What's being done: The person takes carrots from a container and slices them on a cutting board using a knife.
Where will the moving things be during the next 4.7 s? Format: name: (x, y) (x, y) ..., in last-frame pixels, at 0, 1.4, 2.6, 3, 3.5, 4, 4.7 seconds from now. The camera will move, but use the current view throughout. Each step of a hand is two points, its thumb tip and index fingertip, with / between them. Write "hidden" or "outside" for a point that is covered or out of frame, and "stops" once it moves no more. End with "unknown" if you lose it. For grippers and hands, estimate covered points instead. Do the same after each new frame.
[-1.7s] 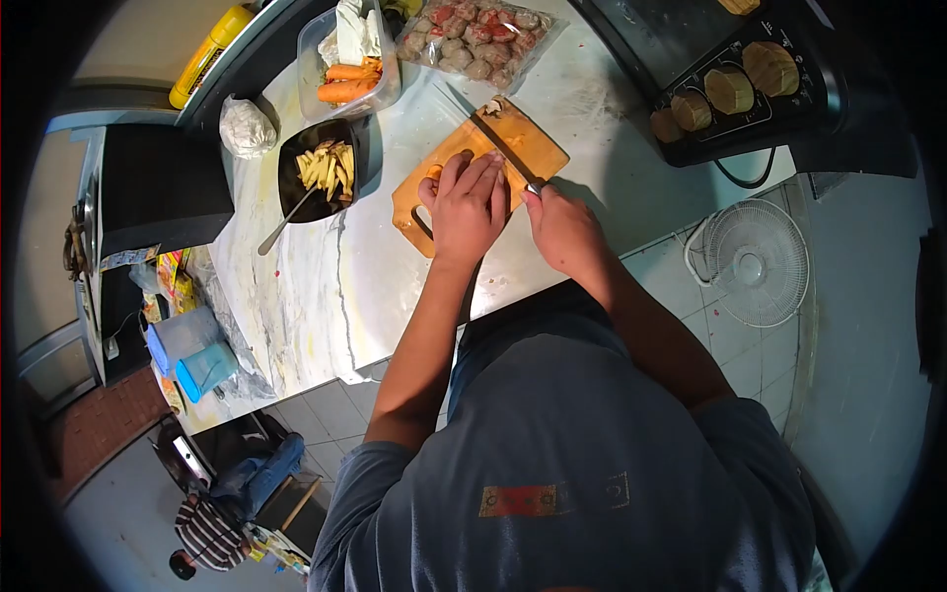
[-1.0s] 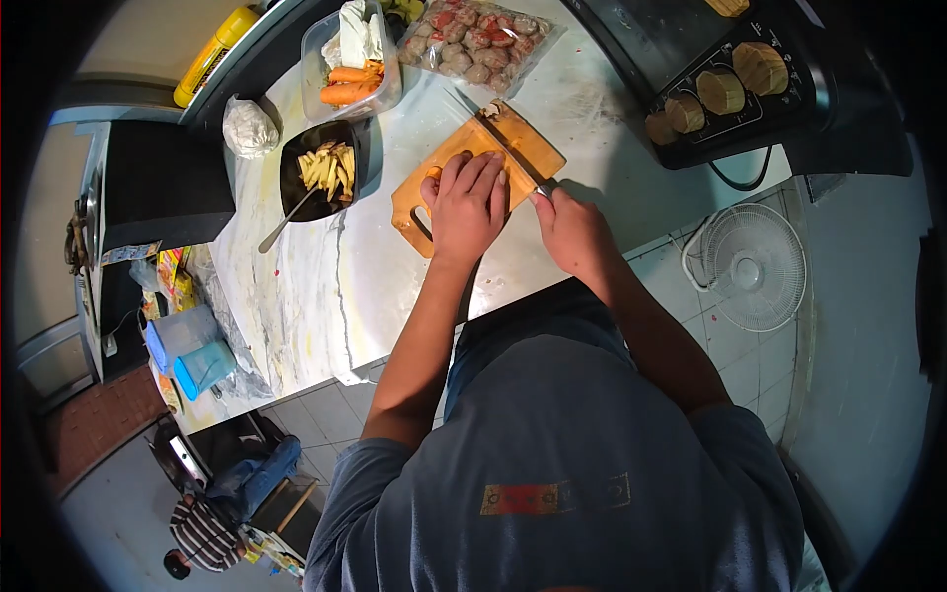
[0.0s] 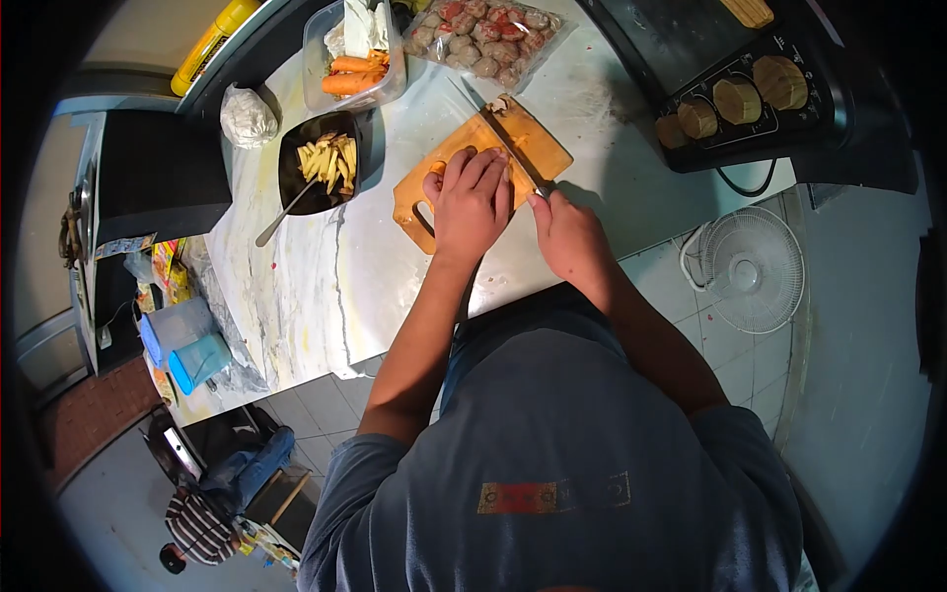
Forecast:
kitchen knife: (513, 152) (546, 150) (565, 139) (560, 136) (555, 135) (555, 138) (566, 140)
bunch of cut carrot pieces: (507, 160) (516, 149) (512, 137) (505, 140) (500, 140) (493, 144) (338, 61)
left hand: (502, 173)/(504, 155) (510, 175)/(504, 157) (514, 154)/(515, 142) (504, 159)/(498, 135) (499, 149)/(494, 136) (490, 156)/(482, 142) (347, 57)/(343, 59)
right hand: (532, 194)/(549, 211) (569, 183)/(588, 192) (598, 174)/(612, 188) (592, 171)/(607, 183) (585, 171)/(599, 179) (583, 172)/(596, 179) (591, 170)/(605, 181)

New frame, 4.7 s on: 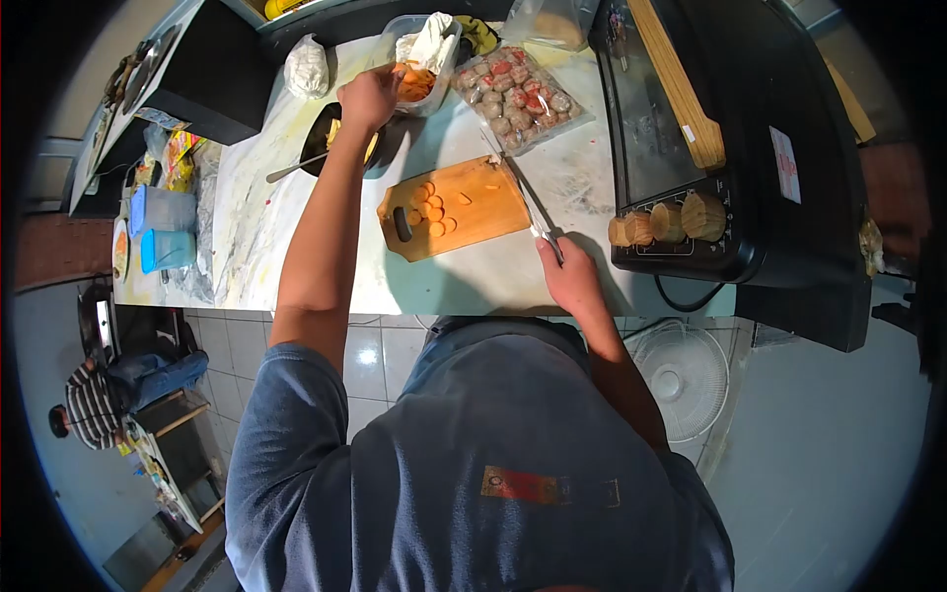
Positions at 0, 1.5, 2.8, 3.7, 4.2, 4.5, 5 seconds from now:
kitchen knife: (533, 207) (516, 210) (507, 211) (496, 202) stops
left hand: (405, 70)/(403, 68) (456, 185)/(450, 165) (479, 208)/(477, 202) stops
right hand: (541, 238)/(551, 251) (532, 247)/(544, 261) (519, 246)/(525, 260) (511, 234)/(514, 249) stops

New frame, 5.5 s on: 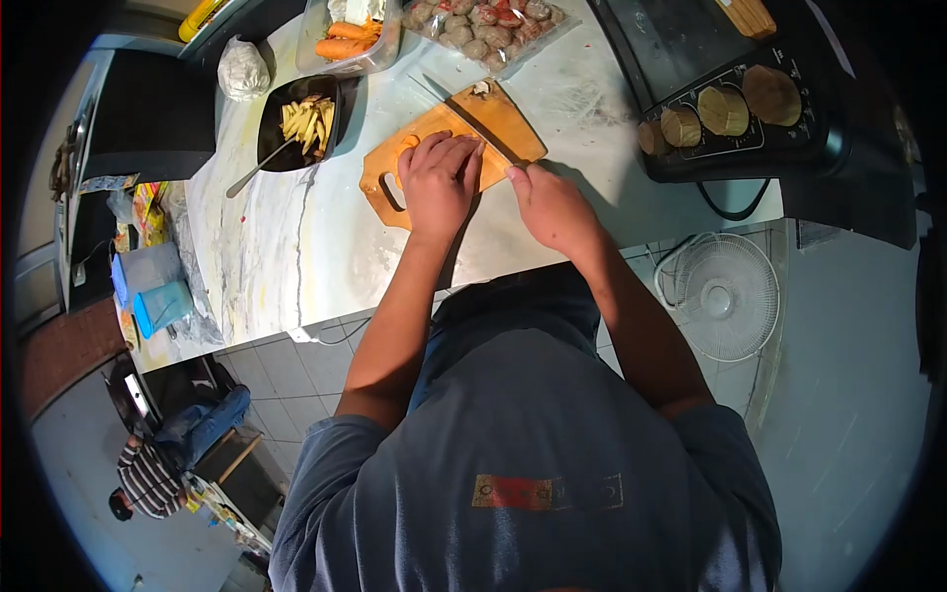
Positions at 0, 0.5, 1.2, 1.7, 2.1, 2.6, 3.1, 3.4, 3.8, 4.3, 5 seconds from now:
left hand: (477, 148)/(474, 143) (477, 148)/(473, 143) (478, 148)/(474, 146) (478, 150)/(474, 145) (479, 148)/(476, 143) (477, 147)/(474, 145) (470, 153)/(480, 130) (468, 148)/(480, 125) (475, 155)/(473, 144) stops

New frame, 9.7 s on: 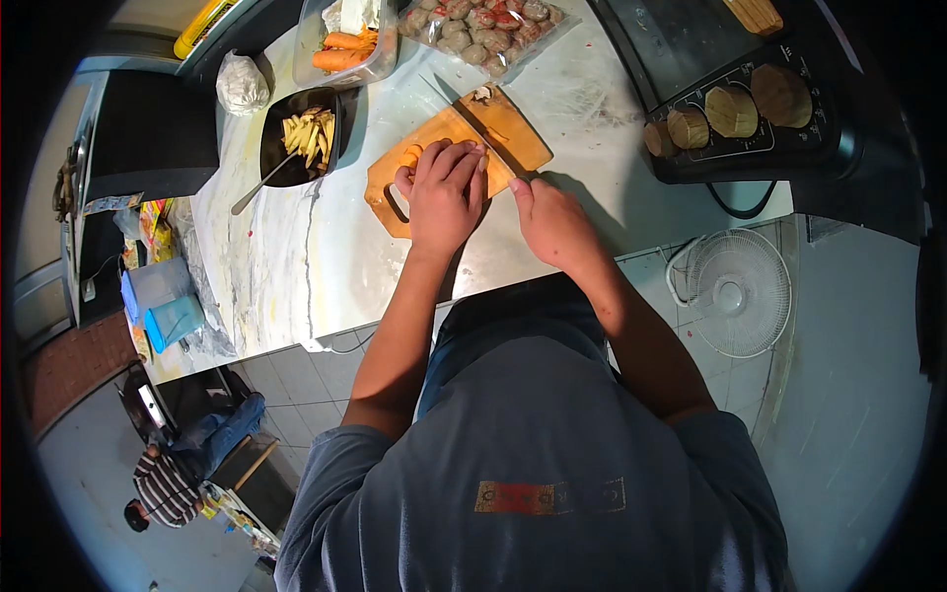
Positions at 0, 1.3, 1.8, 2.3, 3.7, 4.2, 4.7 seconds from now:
kitchen knife: (493, 144) (492, 156) (495, 148) (531, 137) (542, 115) (541, 135) (525, 131)
bunch of thin carrot strips: (487, 148) hidden (464, 149) (479, 150) (468, 122) (343, 35) hidden
left hand: (480, 161)/(480, 149) (470, 158)/(479, 130) (459, 158)/(459, 132) (473, 154)/(480, 141) (464, 138)/(457, 132) (346, 27)/(339, 23) (381, 107)/(374, 92)
right hand: (515, 177)/(531, 201) (528, 191)/(549, 195) (528, 179)/(548, 195) (558, 179)/(577, 199) (564, 152)/(581, 171) (571, 158)/(589, 179) (554, 163)/(576, 182)

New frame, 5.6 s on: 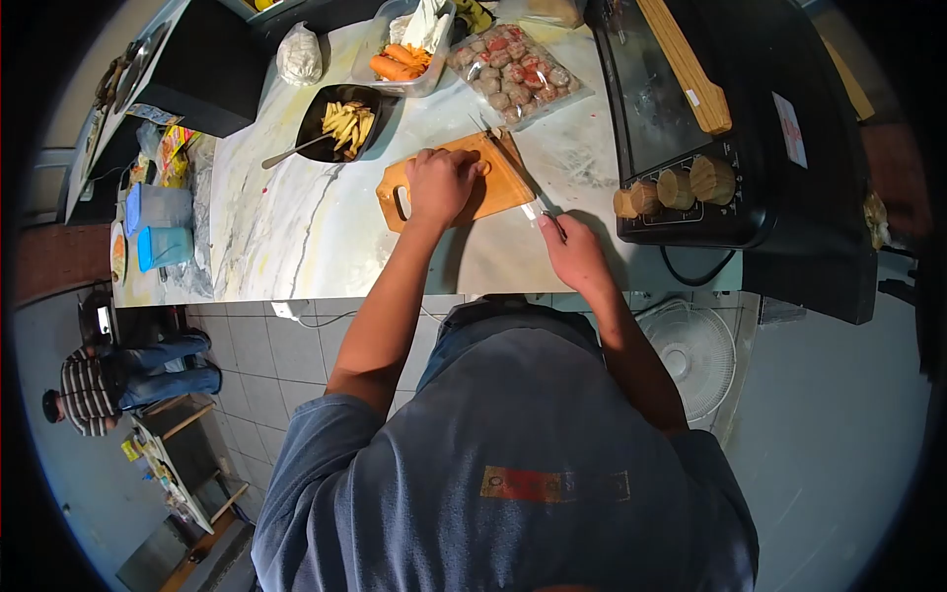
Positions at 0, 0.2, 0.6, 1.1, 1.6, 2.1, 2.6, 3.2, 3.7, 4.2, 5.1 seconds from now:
kitchen knife: (522, 181) (515, 181) (499, 181) (499, 183) (499, 182) (503, 190) (520, 188) (505, 184) stops
stack of round carrot slices: (481, 167) (481, 167) (469, 164) (474, 161) (468, 162) (466, 180) (475, 163) (472, 172) (484, 176) stops
left hand: (478, 165)/(472, 162) (473, 172)/(467, 164) (460, 163)/(456, 158) (482, 150)/(469, 162) (474, 161)/(464, 159) (474, 180)/(464, 163) (484, 167)/(475, 162) (479, 184)/(475, 174) (485, 192)/(484, 181) stops
right hand: (543, 214)/(552, 231) (535, 216)/(543, 233) (522, 211)/(527, 229) (516, 217)/(524, 228) (515, 217)/(522, 229) (526, 224)/(532, 238) (539, 223)/(545, 241) (522, 218)/(525, 231) (519, 216)/(523, 231) (510, 216)/(517, 231) (511, 215)/(518, 231)

